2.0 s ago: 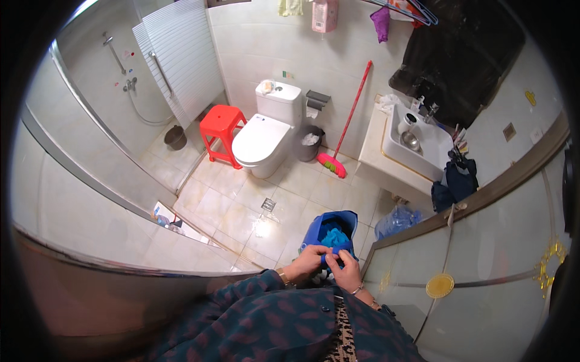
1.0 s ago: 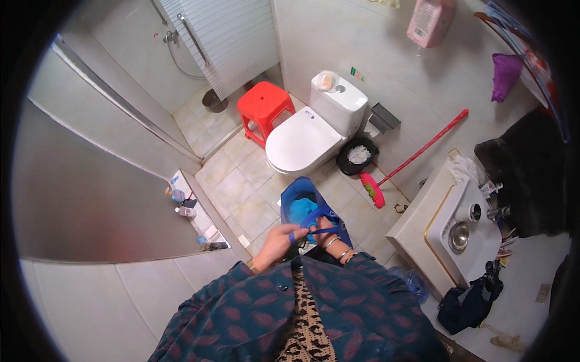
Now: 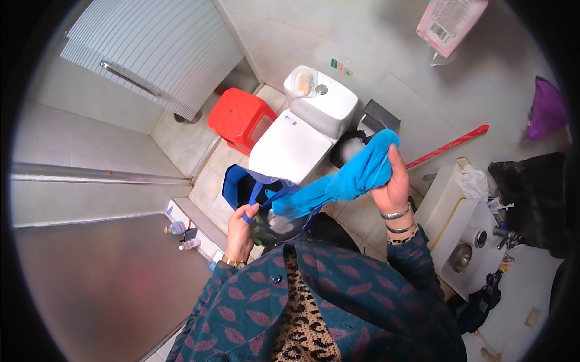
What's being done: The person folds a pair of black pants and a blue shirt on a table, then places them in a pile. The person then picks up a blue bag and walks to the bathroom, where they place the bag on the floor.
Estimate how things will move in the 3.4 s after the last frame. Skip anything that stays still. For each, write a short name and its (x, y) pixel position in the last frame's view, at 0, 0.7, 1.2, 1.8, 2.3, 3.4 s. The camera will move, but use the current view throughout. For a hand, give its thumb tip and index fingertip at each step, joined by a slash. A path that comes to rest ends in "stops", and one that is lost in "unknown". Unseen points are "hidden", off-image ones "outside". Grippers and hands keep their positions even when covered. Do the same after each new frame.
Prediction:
blue tote bag: (267, 201) (270, 175) (221, 207) (169, 215) (140, 189) (145, 155)
turquoise towel: (349, 176) (398, 139) (317, 114) (176, 161) (150, 168) (151, 147)
green cloth: (262, 231) (257, 212) (218, 238) (183, 240) (151, 210) hidden
white sock: (281, 223) (281, 194) (232, 224) (184, 225) (153, 206) hidden
white sock: hidden (301, 179) (247, 209) (186, 211) (157, 195) hidden
black pants: (246, 190) (261, 172) (213, 203) (162, 215) (139, 188) (142, 157)
left hand: (256, 205)/(256, 211) (250, 183)/(252, 186) (205, 214)/(207, 215) (175, 219)/(178, 220) (147, 192)/(150, 193) (147, 157)/(152, 158)
right hand: (395, 146)/(378, 139) (420, 128)/(423, 110) (323, 84)/(329, 72) (167, 115)/(169, 117) (145, 147)/(146, 150) (172, 137)/(176, 141)

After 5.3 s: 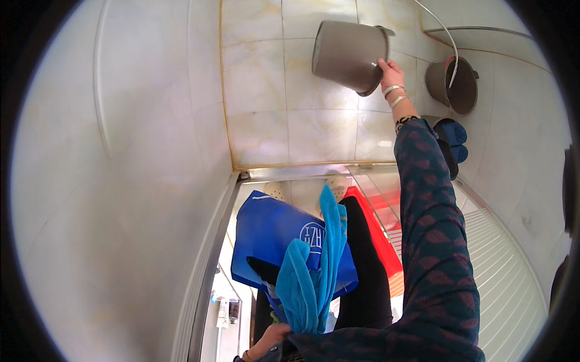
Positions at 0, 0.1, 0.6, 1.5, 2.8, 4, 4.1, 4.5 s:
blue tote bag: (281, 240) (282, 239) (282, 241) (272, 234) (289, 229) (294, 231) (296, 229) (289, 229)
turquoise towel: (310, 271) (311, 273) (310, 273) (313, 276) (323, 283) (319, 285) (321, 281) (327, 282)
green cloth: hidden hidden (270, 313) (275, 292) (280, 292) (276, 285) (277, 284) (279, 288)
gray-brown plastic bucket: (351, 57) (357, 50) (313, 63) (261, 163) stops
white sock: hidden hidden hidden (283, 290) (283, 272) (231, 174) stops
black pants: (263, 270) (263, 269) (262, 264) (268, 237) (300, 233) (307, 235) (307, 232) (299, 242)
left hand: (294, 337)/(300, 328) (294, 337)/(300, 328) (298, 334)/(301, 327) (312, 306)/(305, 304) (319, 309)/(312, 308) (314, 305)/(308, 303) (314, 305)/(308, 304) (318, 308)/(312, 307)
right hand: (376, 56)/(375, 57) (394, 63)/(392, 61) (330, 79)/(331, 79) (282, 265)/(276, 260) (298, 259)/(296, 258) (299, 262)/(298, 257) (306, 260)/(299, 256) (319, 263)/(318, 257)

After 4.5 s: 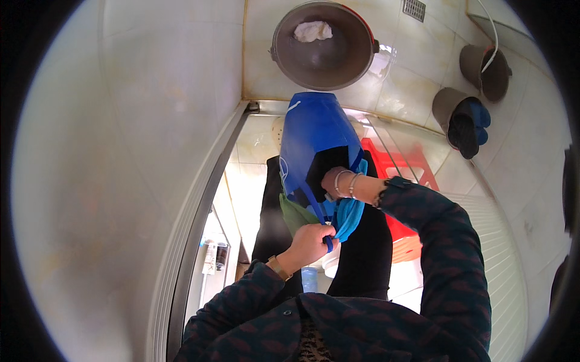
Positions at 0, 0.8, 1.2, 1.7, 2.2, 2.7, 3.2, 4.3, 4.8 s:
blue tote bag: (317, 147) (324, 142) (330, 150) (306, 152) (317, 141) (302, 143) (311, 135) (355, 213) (353, 214)
turquoise towel: (350, 213) (333, 211) (337, 218) (341, 202) (340, 212) (328, 202) (343, 217) hidden hidden
green cloth: (295, 214) (287, 194) (294, 204) (294, 212) (292, 209) (278, 203) (274, 196) (322, 234) (324, 226)
white sock: hidden hidden hidden (326, 145) (318, 30) (318, 30) (318, 30) hidden hidden
black pants: (326, 163) (331, 159) (336, 174) (320, 179) (333, 147) (315, 144) (321, 161) (348, 86) (337, 102)
left hand: (337, 242)/(330, 240) (327, 227)/(321, 224) (332, 240)/(326, 236) (335, 241)/(330, 238) (333, 237)/(329, 232) (320, 227)/(315, 223) (321, 234)/(320, 226) (374, 268)/(368, 267) (376, 270)/(365, 271)
right hand: (335, 196)/(333, 190) (321, 187)/(317, 180) (325, 194)/(319, 187) (339, 140)/(325, 125) (317, 181)/(309, 169) (294, 166)/(292, 160) (338, 198)/(332, 194) (411, 36)/(400, 33) (368, 126)/(383, 89)

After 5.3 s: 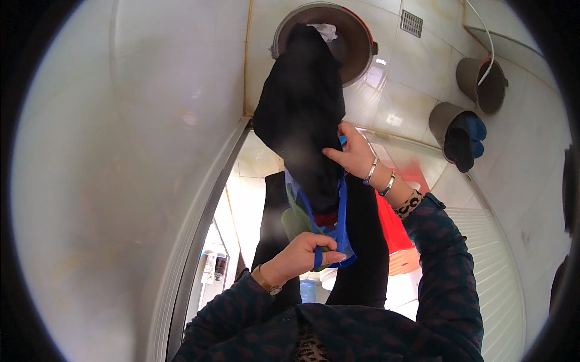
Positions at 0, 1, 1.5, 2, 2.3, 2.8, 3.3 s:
blue tote bag: (323, 222) (325, 218) (332, 226) (317, 173) (304, 186) (309, 177) (309, 157)
green cloth: (295, 219) (290, 219) (289, 217) (288, 215) (286, 222) (286, 212) (281, 197)
black pants: (302, 113) (296, 118) (301, 136) (337, 67) (323, 75) (322, 75) (347, 79)
left hand: (344, 258)/(334, 261) (332, 254)/(328, 253) (325, 245)/(322, 237) (329, 248)/(325, 250) (331, 249)/(325, 252) (329, 243)/(324, 245) (319, 228)/(315, 228)
right hand: (322, 155)/(335, 128) (329, 160)/(331, 141) (350, 125)/(342, 131) (360, 55)/(367, 47) (301, 109)/(320, 68) (324, 152)/(320, 139) (409, 64)/(379, 45)

